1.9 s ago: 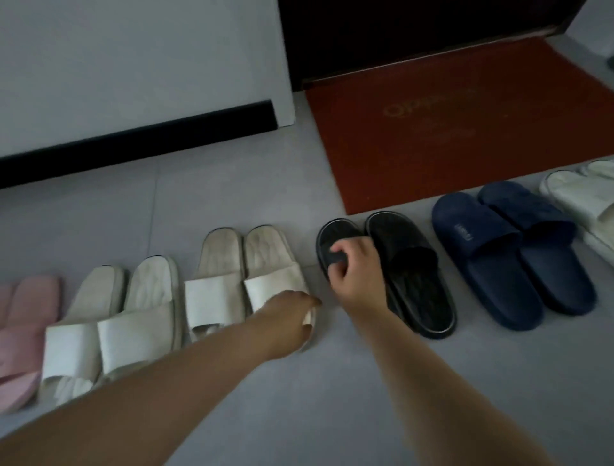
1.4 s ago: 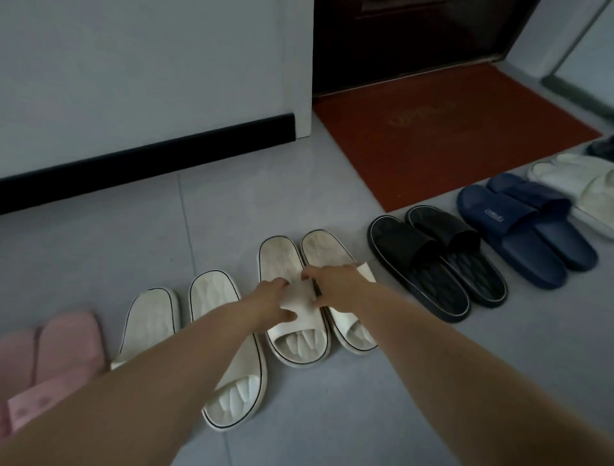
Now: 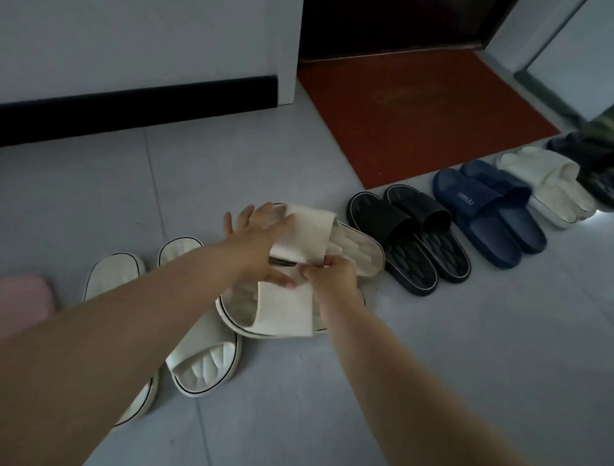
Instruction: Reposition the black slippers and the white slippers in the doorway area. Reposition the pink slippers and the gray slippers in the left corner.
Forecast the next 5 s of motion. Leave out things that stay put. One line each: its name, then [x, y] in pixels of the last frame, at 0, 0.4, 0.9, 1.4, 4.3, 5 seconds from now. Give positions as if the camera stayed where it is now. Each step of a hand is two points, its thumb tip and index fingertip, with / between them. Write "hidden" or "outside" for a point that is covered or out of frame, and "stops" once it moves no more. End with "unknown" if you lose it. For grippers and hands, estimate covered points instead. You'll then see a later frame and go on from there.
cream slipper with black trim: [321, 242] [339, 268] [338, 266] [335, 272] [308, 286] [308, 286]
cream slipper with black trim: [286, 307] [285, 286] [288, 286] [287, 287] [301, 272] [301, 272]
white slipper with black trim: [199, 322] [199, 322] [199, 322] [199, 322] [143, 336] [143, 331]
white slipper with black trim: [118, 331] [118, 331] [118, 331] [118, 331] [217, 304] [218, 303]
pink slipper: [24, 307] [24, 307] [24, 307] [24, 307] [18, 361] outside
left hand: [294, 285]/[291, 211] [294, 287]/[273, 250] [267, 275]/[282, 239] [277, 283]/[275, 238] outside outside
right hand: [298, 266]/[303, 264] [308, 270]/[312, 263] [327, 267]/[320, 265] [328, 273]/[319, 267] [160, 336]/[150, 327] [80, 400]/[47, 396]

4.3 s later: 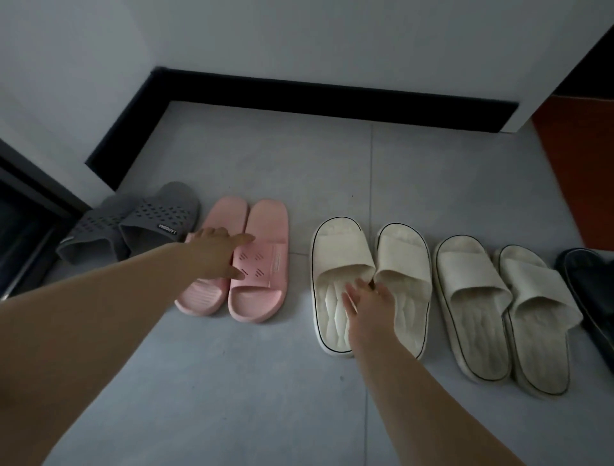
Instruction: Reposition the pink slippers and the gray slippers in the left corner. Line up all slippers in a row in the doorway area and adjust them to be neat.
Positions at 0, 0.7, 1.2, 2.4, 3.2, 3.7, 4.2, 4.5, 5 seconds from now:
white slipper with black trim: [342, 284] [342, 280] [342, 280] [342, 280] [342, 280] [342, 280] [342, 280] [337, 282] [326, 280]
white slipper with black trim: [403, 288] [403, 288] [403, 288] [403, 288] [403, 288] [403, 288] [403, 288] [396, 291] [383, 289]
pink slipper: [261, 259] [273, 208] [231, 245] [210, 259] [220, 266] [215, 261] [216, 250] stops
pink slipper: [211, 256] [238, 246] [277, 281] [267, 271] [275, 272] [268, 267] [267, 258] stops
gray perforated slipper: [156, 226] [156, 226] [156, 226] [156, 226] [150, 243] stops
left hand: [242, 276]/[251, 234] [262, 225]/[250, 223] [263, 262]/[256, 248] [130, 246]/[115, 246] [121, 233]/[113, 231] [123, 250]/[90, 255] [297, 276]/[304, 251] [320, 274]/[319, 237] [303, 265]/[311, 234]
right hand: [363, 290]/[362, 280] [313, 307]/[307, 292] [263, 267]/[282, 237] [214, 276]/[228, 245] [212, 284]/[234, 257] [205, 280]/[227, 246] [391, 280]/[419, 268] [414, 286]/[414, 256] [402, 290]/[403, 250]

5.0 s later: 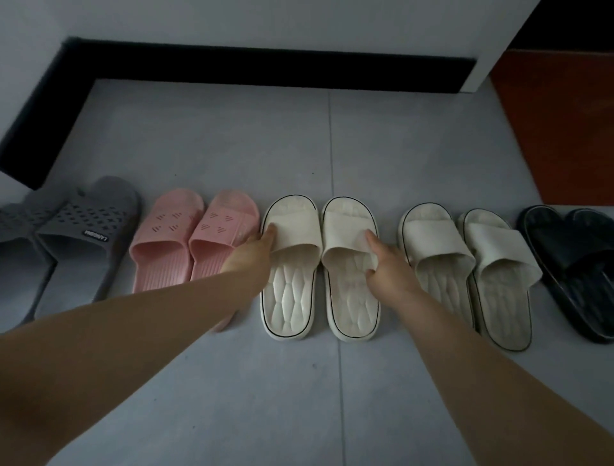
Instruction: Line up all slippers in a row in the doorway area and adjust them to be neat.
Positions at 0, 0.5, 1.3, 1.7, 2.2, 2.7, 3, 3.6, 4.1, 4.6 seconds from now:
black slipper with white trim: [568, 271] [568, 271] [568, 271] [568, 271] [568, 271] [573, 274] [555, 273] [558, 283] [562, 275] [562, 275]
black slipper with white trim: [600, 245] [600, 245] [600, 245] [600, 245] [600, 245] [600, 245] [610, 279] [613, 289] [599, 274] [599, 274]
cream slipper with black trim: [436, 269] [436, 269] [425, 274] [430, 272] [430, 266] stops
white slipper with black trim: [290, 266] [291, 267] [322, 255] [322, 255] [322, 255] [322, 255] [322, 255] [322, 255] hidden hidden
left hand: [264, 254]/[270, 219] [282, 254]/[269, 235] [437, 259]/[421, 231] [438, 254]/[425, 233] [542, 260]/[532, 212] [594, 269]/[564, 229] [558, 259]/[563, 225] [566, 268]/[551, 237] outside outside
right hand: [370, 267]/[368, 226] [409, 272]/[401, 245] [515, 271]/[508, 227] [512, 272]/[507, 223] outside outside outside outside outside outside

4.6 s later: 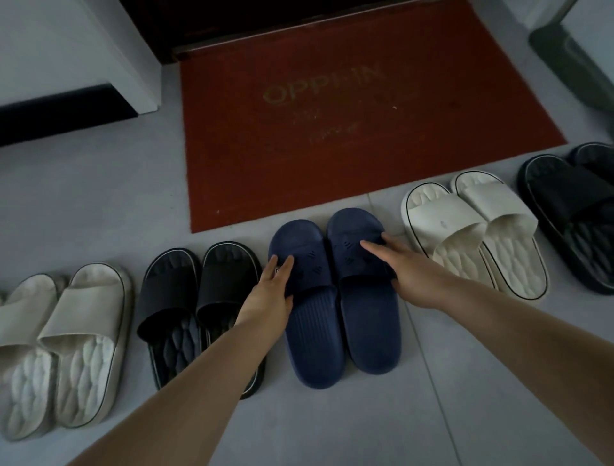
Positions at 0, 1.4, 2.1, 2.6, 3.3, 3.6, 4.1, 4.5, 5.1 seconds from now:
white quilted slipper: [447, 240] [447, 240] [463, 265] [478, 262] [465, 263] [465, 263] [465, 263] [464, 264] [449, 263]
white quilted slipper: [501, 233] [501, 233] [507, 249] [503, 252] [503, 252] [503, 252] [503, 252] [503, 252] [499, 246]
black quilted slipper: [568, 221] [568, 221] [568, 221] [568, 221] [561, 230] [566, 229] [567, 227] [572, 224] outside
black quilted slipper: [597, 168] [597, 168] [597, 168] [597, 168] outside outside outside outside outside
left hand: [291, 292]/[290, 251] [411, 287]/[397, 247] [449, 255]/[430, 226] [501, 245]/[482, 209] [484, 251]/[464, 208] [483, 251]/[465, 207] [483, 252]/[465, 208] [485, 251]/[466, 209] [431, 262]/[422, 272]
right hand: [397, 277]/[362, 238] [520, 290]/[512, 255] [513, 236]/[490, 194] [612, 224]/outside [609, 202]/[610, 212] [609, 201]/[613, 210] [607, 211]/[607, 202] [613, 211]/outside [531, 232]/[515, 211]

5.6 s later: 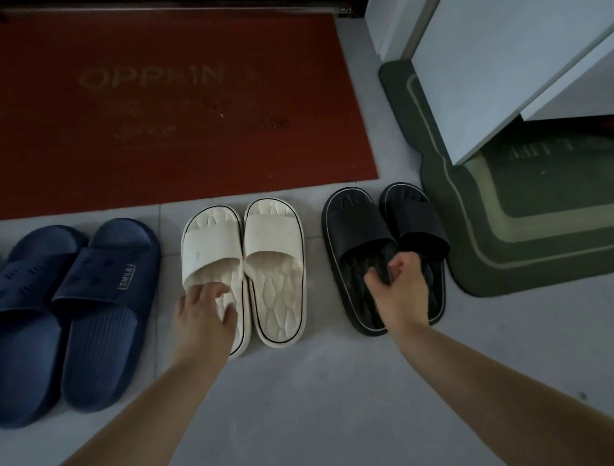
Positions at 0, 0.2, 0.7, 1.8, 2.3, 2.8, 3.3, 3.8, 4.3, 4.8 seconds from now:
navy blue slipper: [34, 322] [34, 322] [34, 322] [34, 322] [34, 322] [34, 322] [46, 319] [56, 319] [62, 301] [62, 301]
left hand: [229, 303]/[223, 284] [262, 305]/[233, 266] [265, 307]/[236, 266] [265, 308]/[245, 264] [261, 327]/[242, 264] outside/[12, 287] outside outside/[12, 299] outside outside
right hand: [368, 269]/[387, 265] [380, 245]/[399, 239] [395, 257]/[411, 245] [291, 299]/[287, 260] [304, 296]/[291, 258] [155, 351]/[145, 338] [112, 311]/[126, 288] [104, 311]/[131, 285] outside outside

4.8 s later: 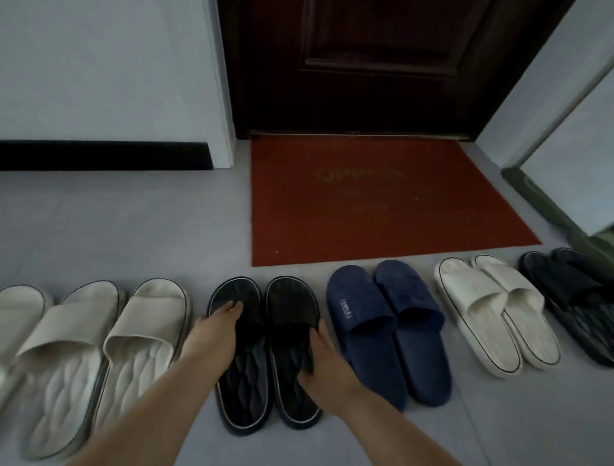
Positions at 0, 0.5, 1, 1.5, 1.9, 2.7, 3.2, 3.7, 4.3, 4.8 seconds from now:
cream slipper with black trim: [142, 351] [142, 351] [142, 351] [147, 352] [159, 359] [166, 354] [166, 354] [166, 354] hidden hidden
cream slipper with black trim: [69, 365] [69, 365] [69, 365] [64, 367] [81, 360] [95, 349] stops
white slipper with black trim: [14, 327] [14, 327] [14, 327] [14, 327] outside outside outside stops
left hand: [220, 326]/[238, 290] [221, 334]/[239, 292] [123, 403]/[136, 371] outside outside outside outside outside outside outside
right hand: [299, 365]/[306, 319] [294, 371]/[304, 329] [167, 415]/[168, 386] [68, 383]/[87, 342] [71, 375]/[105, 344] outside outside outside outside outside

